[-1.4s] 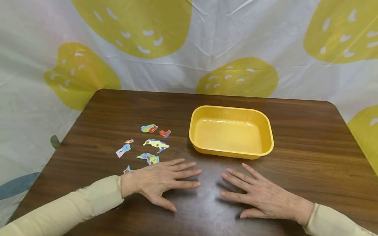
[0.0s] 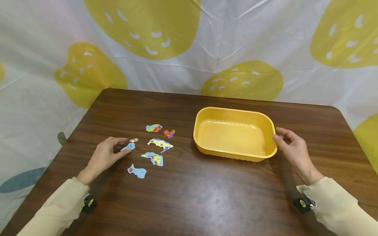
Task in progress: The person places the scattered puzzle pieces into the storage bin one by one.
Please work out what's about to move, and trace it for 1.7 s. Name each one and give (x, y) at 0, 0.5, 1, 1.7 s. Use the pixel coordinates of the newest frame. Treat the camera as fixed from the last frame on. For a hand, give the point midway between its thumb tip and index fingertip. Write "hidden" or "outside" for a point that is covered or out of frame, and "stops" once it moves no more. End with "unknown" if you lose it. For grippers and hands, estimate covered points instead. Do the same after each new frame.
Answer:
light blue and white puzzle piece: (129, 147) (128, 147) (128, 147) (159, 127)
left hand: (135, 144) (133, 146) (133, 147) (157, 127)

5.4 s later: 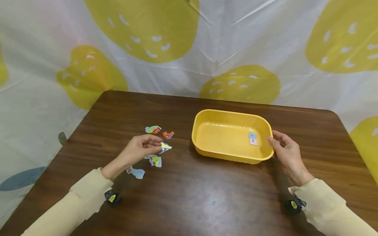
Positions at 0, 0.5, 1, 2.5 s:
blue puzzle piece with a red spot: (136, 172) (136, 172) (135, 172) (146, 164)

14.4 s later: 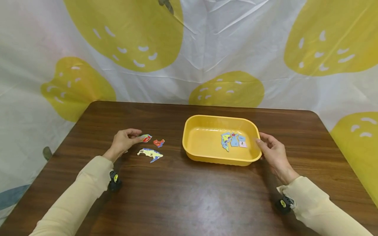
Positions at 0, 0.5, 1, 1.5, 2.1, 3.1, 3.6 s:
green and red puzzle piece: (145, 138) (144, 138) (144, 137) (144, 138) (144, 137) (155, 125) (192, 122)
left hand: (147, 135) (147, 136) (147, 137) (146, 138) (147, 136) (158, 126) (190, 122)

